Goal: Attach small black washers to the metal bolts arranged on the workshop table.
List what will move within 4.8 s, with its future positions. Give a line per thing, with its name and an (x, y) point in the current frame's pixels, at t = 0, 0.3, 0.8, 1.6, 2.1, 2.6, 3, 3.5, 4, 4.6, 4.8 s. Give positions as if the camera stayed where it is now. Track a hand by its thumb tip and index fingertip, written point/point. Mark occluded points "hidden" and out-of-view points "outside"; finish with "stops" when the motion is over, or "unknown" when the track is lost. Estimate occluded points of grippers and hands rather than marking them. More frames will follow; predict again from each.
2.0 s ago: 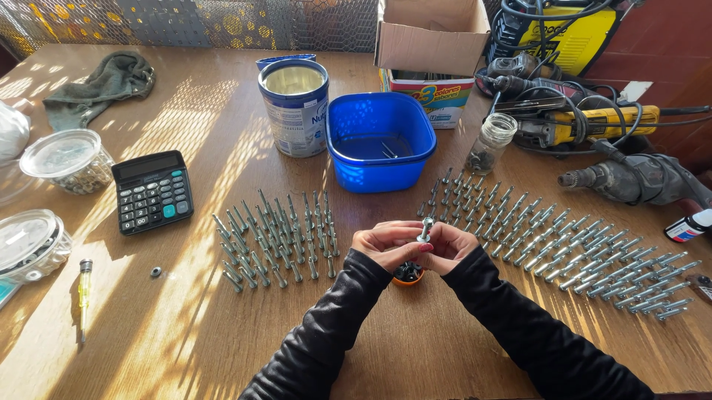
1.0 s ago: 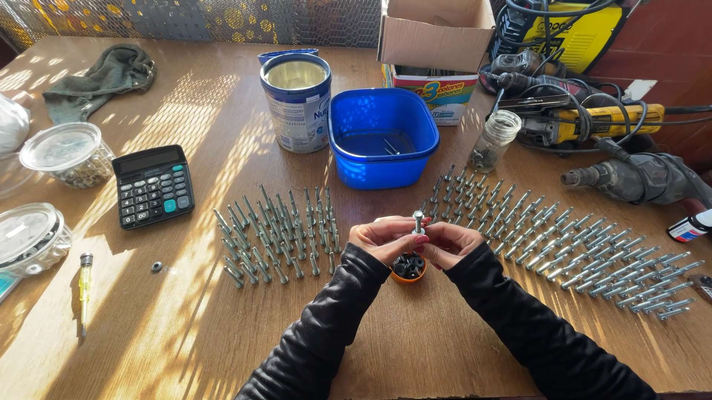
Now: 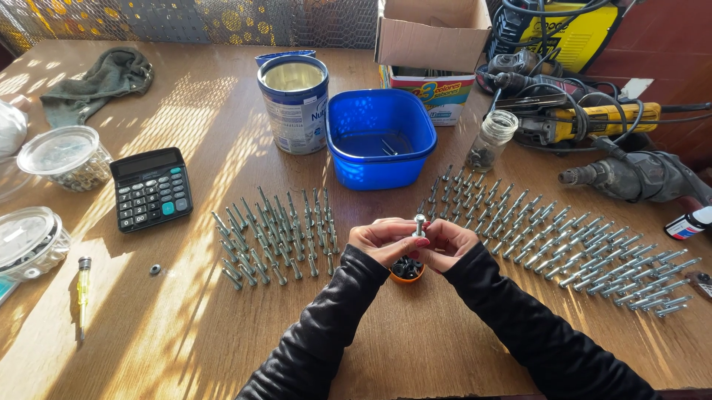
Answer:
left hand: (428, 243)/(420, 227) (427, 239)/(419, 224) (427, 239)/(418, 224) (425, 239)/(418, 223) (425, 233)/(430, 223) (423, 232)/(426, 220) stops
right hand: (407, 250)/(413, 242) (413, 247)/(412, 244) (412, 246)/(409, 241) (415, 246)/(412, 245) (419, 247)/(411, 242) (410, 258)/(418, 251) (415, 249)/(411, 245) (420, 248)/(413, 246) (421, 244)/(413, 240) (418, 248)/(411, 242) (413, 250)/(410, 246)

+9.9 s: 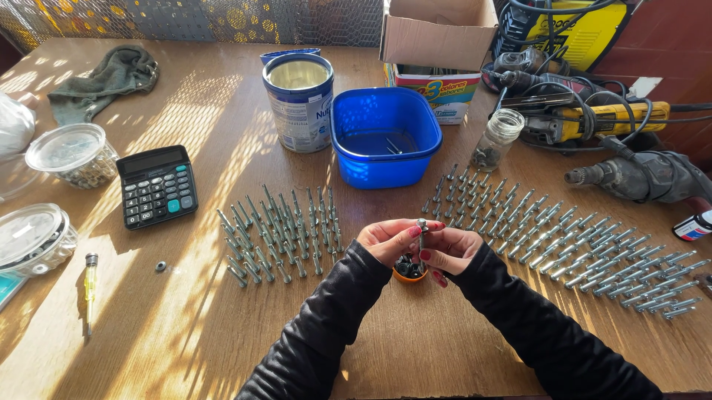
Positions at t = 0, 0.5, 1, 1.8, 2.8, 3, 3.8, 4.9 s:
silver metal bolt: (422, 237) (421, 237) (423, 238) (419, 240) (420, 238) (422, 228) (415, 230) (411, 120)
small black washer: (424, 228) (424, 226) (425, 228) (420, 226) (420, 226) (422, 220) (414, 220) (399, 110)
left hand: (424, 226)/(436, 219) (420, 227)/(433, 220) (423, 229)/(437, 222) (420, 228)/(432, 220) (419, 228)/(427, 220) (435, 238)/(434, 223) (425, 228)/(425, 215) (418, 271)/(418, 272)
right hand: (418, 252)/(415, 243) (418, 251)/(412, 244) (417, 258)/(418, 249) (416, 254)/(415, 244) (413, 258)/(412, 250) (419, 251)/(419, 243) (413, 255)/(412, 247) (424, 138)/(422, 125)

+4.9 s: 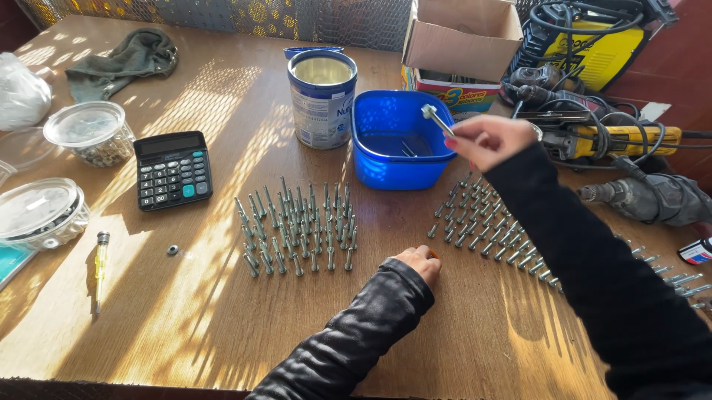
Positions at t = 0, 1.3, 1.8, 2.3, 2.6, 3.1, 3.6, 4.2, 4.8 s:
silver metal bolt: (348, 260) (352, 260) (439, 190) (471, 215) (452, 211) (449, 223) (448, 218) (453, 221) (448, 219)
small black washer: hidden hidden (442, 250) (430, 227) (427, 220) (419, 209) (426, 211) (433, 222) (428, 218)
left hand: (430, 272)/(430, 274) (440, 268)/(445, 271) (440, 249)/(449, 239) (429, 229)/(428, 220) (431, 225)/(425, 210) (415, 212)/(413, 205) (431, 216)/(426, 199) (438, 230)/(433, 212) (437, 228)/(430, 211)
right hand: (452, 141)/(451, 128) (355, 266)/(354, 257) (447, 193)/(440, 182) (477, 200)/(472, 204) (450, 221)/(447, 203) (455, 227)/(457, 227) (465, 222)/(464, 218) (473, 215)/(475, 217) (468, 215)/(467, 216)

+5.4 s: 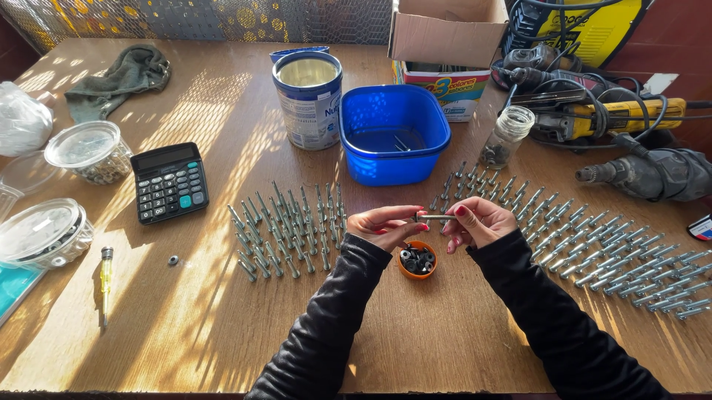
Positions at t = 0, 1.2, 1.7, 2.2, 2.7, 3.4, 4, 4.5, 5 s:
right hand: (456, 205)/(449, 213) (455, 203)/(447, 207) (456, 206)/(448, 213) (457, 205)/(448, 218) (447, 214)/(448, 201) (451, 209)/(445, 201) (454, 205)/(450, 237) (447, 212)/(443, 213) (446, 216)/(446, 201)

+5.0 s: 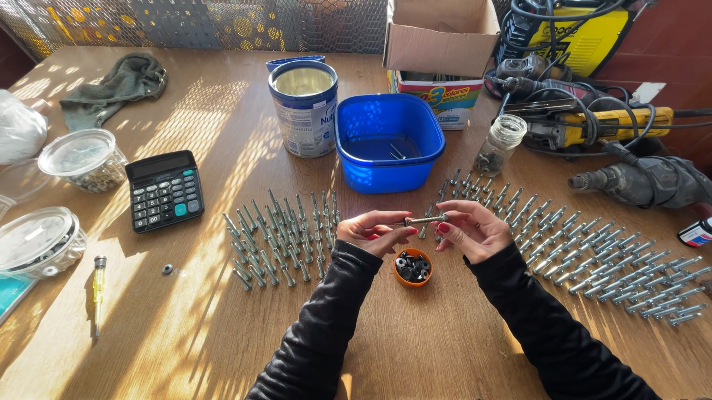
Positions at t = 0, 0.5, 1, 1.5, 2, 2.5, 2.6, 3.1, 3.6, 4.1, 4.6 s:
right hand: (440, 222)/(440, 207) (450, 213)/(444, 239) (443, 221)/(439, 218) (437, 222)/(435, 214) (442, 217)/(435, 218) (444, 217)/(437, 229) (445, 215)/(440, 236) (436, 224)/(435, 215) (438, 219)/(432, 218) (445, 220)/(439, 230) (435, 226)/(435, 217)

